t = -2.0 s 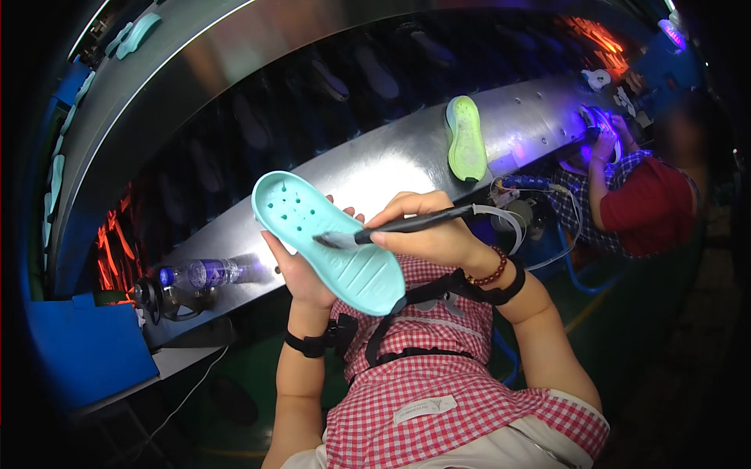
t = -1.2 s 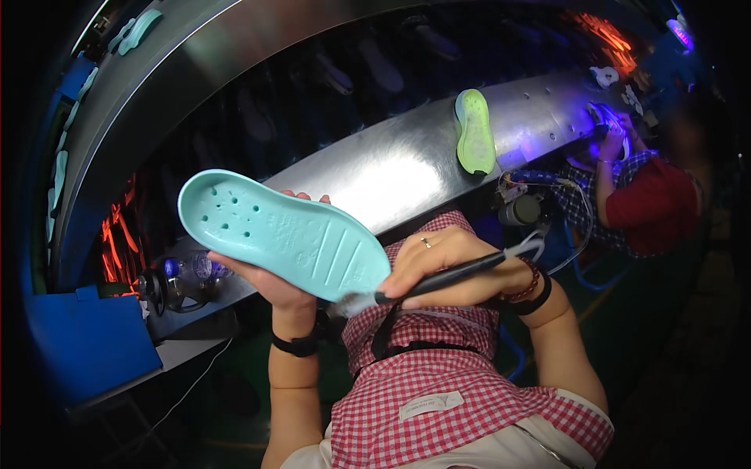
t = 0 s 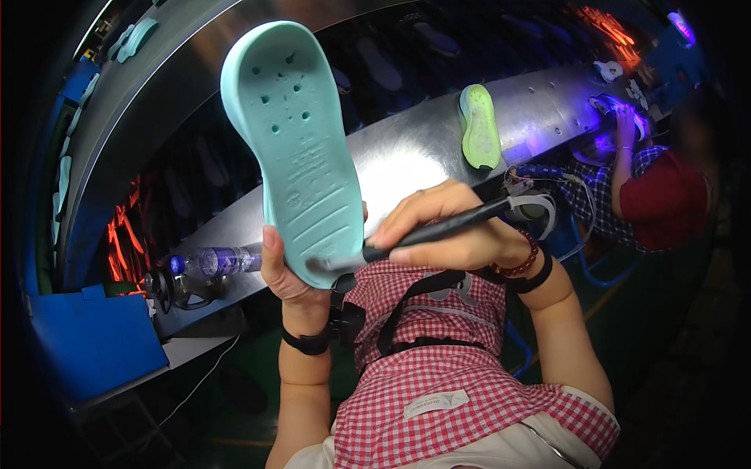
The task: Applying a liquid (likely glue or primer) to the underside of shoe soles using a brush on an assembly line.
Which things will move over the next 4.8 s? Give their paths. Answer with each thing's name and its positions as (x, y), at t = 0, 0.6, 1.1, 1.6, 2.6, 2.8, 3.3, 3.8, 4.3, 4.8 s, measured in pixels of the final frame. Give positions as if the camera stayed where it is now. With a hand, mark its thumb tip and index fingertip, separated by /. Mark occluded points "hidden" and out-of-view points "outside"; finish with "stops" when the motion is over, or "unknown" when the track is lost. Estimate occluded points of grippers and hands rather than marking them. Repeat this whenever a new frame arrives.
black-handled glue brush: (407, 238) (433, 268) (450, 250) (418, 236) (432, 190) (427, 187) (423, 175) (436, 177) (441, 155) (423, 215)
turquoise shoe sole: (298, 158) (386, 201) (377, 222) (366, 210) (73, 154) stops
turquoise shoe sole: hidden hidden hidden hidden (110, 59) (110, 59) (119, 47) (135, 35) (141, 93) (344, 237)
left hand: (253, 234)/(304, 173) (327, 208)/(362, 197) (333, 223)/(359, 219) (322, 220)/(358, 209) (53, 219)/(67, 169) (36, 203)/(58, 183) (134, 42)/(115, 36) (187, 9)/(190, 1) (120, 122)/(120, 117) (283, 240)/(339, 209)
right hand: (400, 249)/(383, 231) (430, 286)/(412, 281) (447, 259)/(426, 256) (409, 257)/(390, 243) (448, 187)/(432, 177) (437, 185)/(422, 178) (427, 172)/(416, 168) (440, 174)/(431, 171) (448, 155)/(440, 142) (432, 221)/(417, 203)

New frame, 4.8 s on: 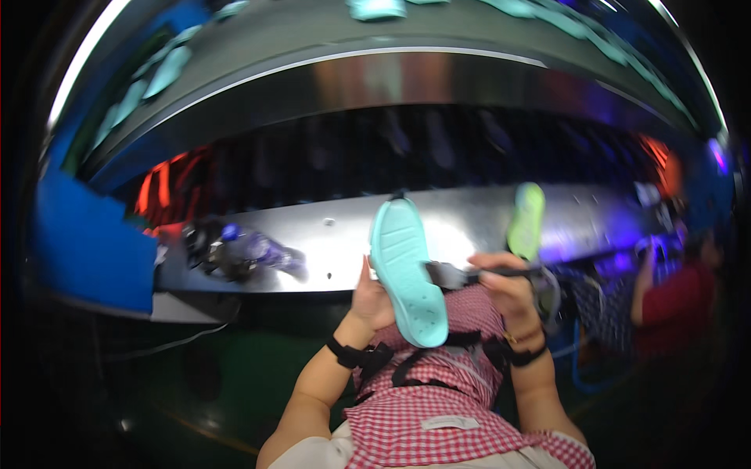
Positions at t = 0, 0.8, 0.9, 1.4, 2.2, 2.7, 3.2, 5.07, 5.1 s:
black-handled glue brush: (481, 274) (460, 321) (472, 297) (466, 289) (477, 290) (466, 300) (494, 310) (468, 330) (471, 332)
turquoise shoe sole: (407, 272) (398, 268) (404, 274) (412, 269) (371, 236) (420, 214) (458, 273) (390, 254) (387, 256)
left hand: (355, 253)/(413, 248) (354, 246)/(402, 239) (355, 248)/(406, 238) (362, 246)/(411, 230) (300, 236)/(358, 193) (372, 242)/(425, 230) (414, 264)/(441, 270) (324, 237)/(397, 208) (318, 238)/(392, 205)
right hand: (487, 281)/(480, 264) (454, 330)/(445, 320) (461, 308)/(453, 294) (451, 303)/(445, 285) (467, 302)/(466, 284) (458, 312)/(451, 295) (487, 324)/(479, 314) (453, 333)/(450, 319) (456, 341)/(452, 327)

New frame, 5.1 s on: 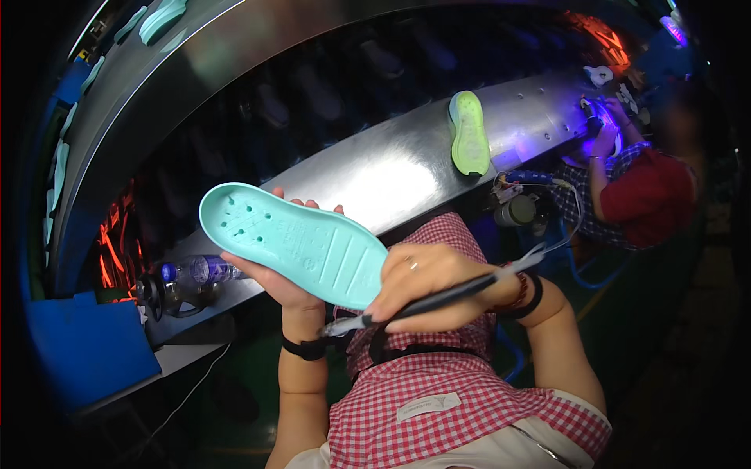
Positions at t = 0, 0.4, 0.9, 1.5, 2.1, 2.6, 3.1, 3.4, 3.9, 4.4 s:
black-handled glue brush: (408, 308) (421, 244) (392, 245) (401, 251) (422, 286) (439, 271) (432, 262) (426, 179) (464, 191) (443, 191)
turquoise shoe sole: (295, 244) (278, 238) (279, 200) (288, 181) (385, 217) (377, 250) (353, 233) (354, 217) (119, 165) (62, 147)
left hand: (220, 257)/(278, 187) (196, 259)/(252, 185) (241, 262)/(283, 197) (238, 246)/(291, 187) (321, 225)/(355, 212) (329, 250)/(354, 246) (314, 247)/(342, 226) (313, 237)/(345, 224) (87, 240)/(115, 179) (156, 46)/(123, 44)
right hand: (396, 323)/(382, 312) (412, 263)/(399, 246) (399, 249)/(381, 240) (398, 268)/(382, 243) (424, 304)/(406, 300) (443, 280)/(425, 278) (434, 280)/(410, 263) (424, 185)/(412, 175) (481, 193)/(466, 177) (445, 198)/(435, 178)

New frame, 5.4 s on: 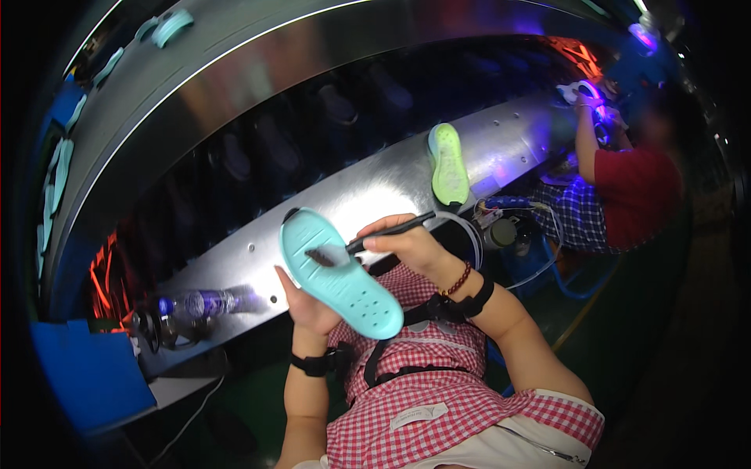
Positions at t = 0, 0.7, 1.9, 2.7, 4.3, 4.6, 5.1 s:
black-handled glue brush: (371, 238) (387, 277) (399, 283) (376, 274) (383, 268) (394, 324) (390, 288)
turquoise shoe sole: (340, 274) (324, 277) (270, 272) (286, 236) (331, 277) (307, 277) (281, 278)
left hand: (275, 268)/(329, 240) (269, 267)/(315, 241) (206, 299)/(247, 230) (274, 292)/(306, 246) (268, 260)/(317, 237) (245, 275)/(288, 239) (207, 301)/(245, 232)
right hand: (368, 245)/(358, 234) (383, 292)/(371, 281) (397, 303)/(382, 289) (384, 272)/(369, 263) (374, 284)/(364, 269) (384, 331)/(379, 323) (383, 305)/(371, 291)

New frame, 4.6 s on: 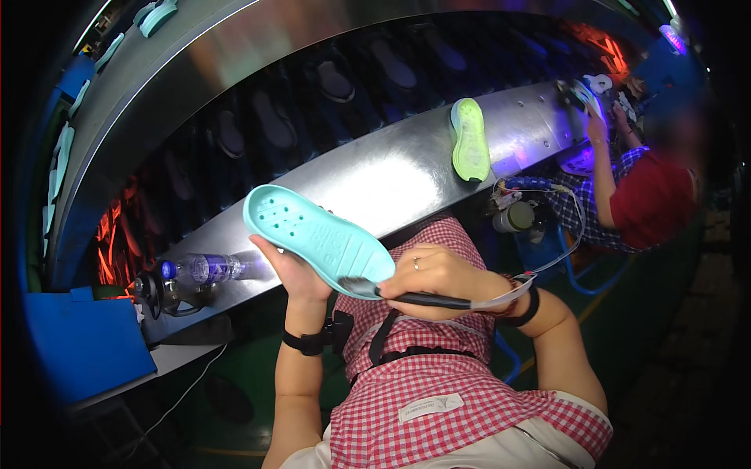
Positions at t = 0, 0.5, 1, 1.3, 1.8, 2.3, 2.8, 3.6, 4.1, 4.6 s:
black-handled glue brush: (407, 297) (408, 256) (394, 258) (396, 279) (407, 297) (423, 284) (440, 253) (426, 247) (428, 188) (427, 185)
turquoise shoe sole: (319, 242) (291, 240) (292, 199) (284, 193) (288, 173) (382, 231) (369, 239) (300, 203) (72, 129) (72, 129)
turquoise shoe sole: (157, 18) (157, 18) (157, 18) (157, 18) (157, 18) (157, 18) (157, 18) (157, 18) (157, 18) (112, 10)
left hand: (254, 237)/(301, 201) (211, 261)/(256, 189) (242, 262)/(290, 196) (244, 250)/(283, 192) (239, 221)/(292, 179) (329, 226)/(362, 227) (322, 239)/(348, 243) (249, 239)/(287, 213) (59, 112)/(69, 123) (130, 64)/(118, 46)
right hand: (397, 304)/(392, 294) (399, 274)/(388, 259) (397, 265)/(382, 253) (385, 294)/(370, 282) (402, 316)/(387, 307) (423, 293)/(401, 293) (442, 265)/(419, 260) (440, 250)/(420, 235) (438, 183)/(423, 177) (432, 181)/(420, 177)

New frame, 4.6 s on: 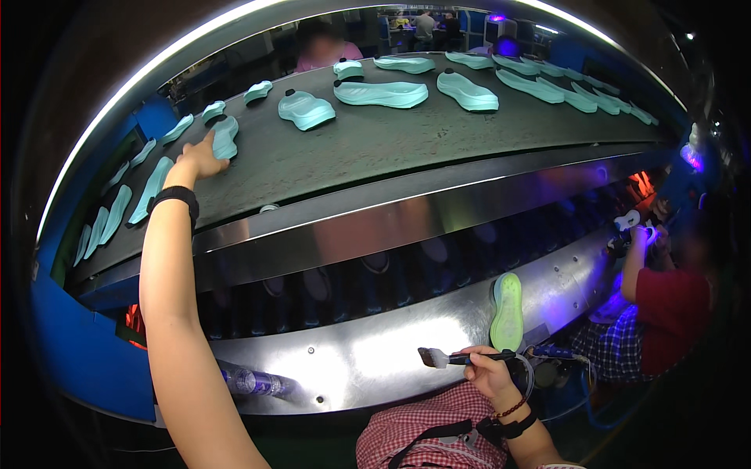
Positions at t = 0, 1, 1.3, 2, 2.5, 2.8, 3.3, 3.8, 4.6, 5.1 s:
black-handled glue brush: (468, 358) (432, 378) (420, 361) (426, 431) (437, 435) (440, 431) (447, 432) (455, 432) (469, 419) (442, 391)
turquoise shoe sole: (224, 137) (389, 392) (405, 397) (380, 395) (332, 394) (327, 393) (364, 346) (426, 390) (389, 400) (387, 390)
left hand: (222, 165)/(211, 136) (335, 381)/(394, 368) (359, 380)/(410, 369) (330, 383)/(375, 362) (274, 402)/(323, 362) (265, 405)/(313, 363) (333, 393)/(377, 367) (394, 390)/(413, 386) (330, 410)/(368, 398) (342, 371)/(390, 358)
right hand: (474, 355)/(464, 351) (431, 381)/(423, 370) (412, 366)/(407, 357) (418, 444)/(406, 434) (430, 447)/(419, 440) (434, 442)/(425, 435) (439, 444)/(426, 433) (450, 446)/(439, 443) (459, 432)/(451, 424) (430, 399)/(426, 386)

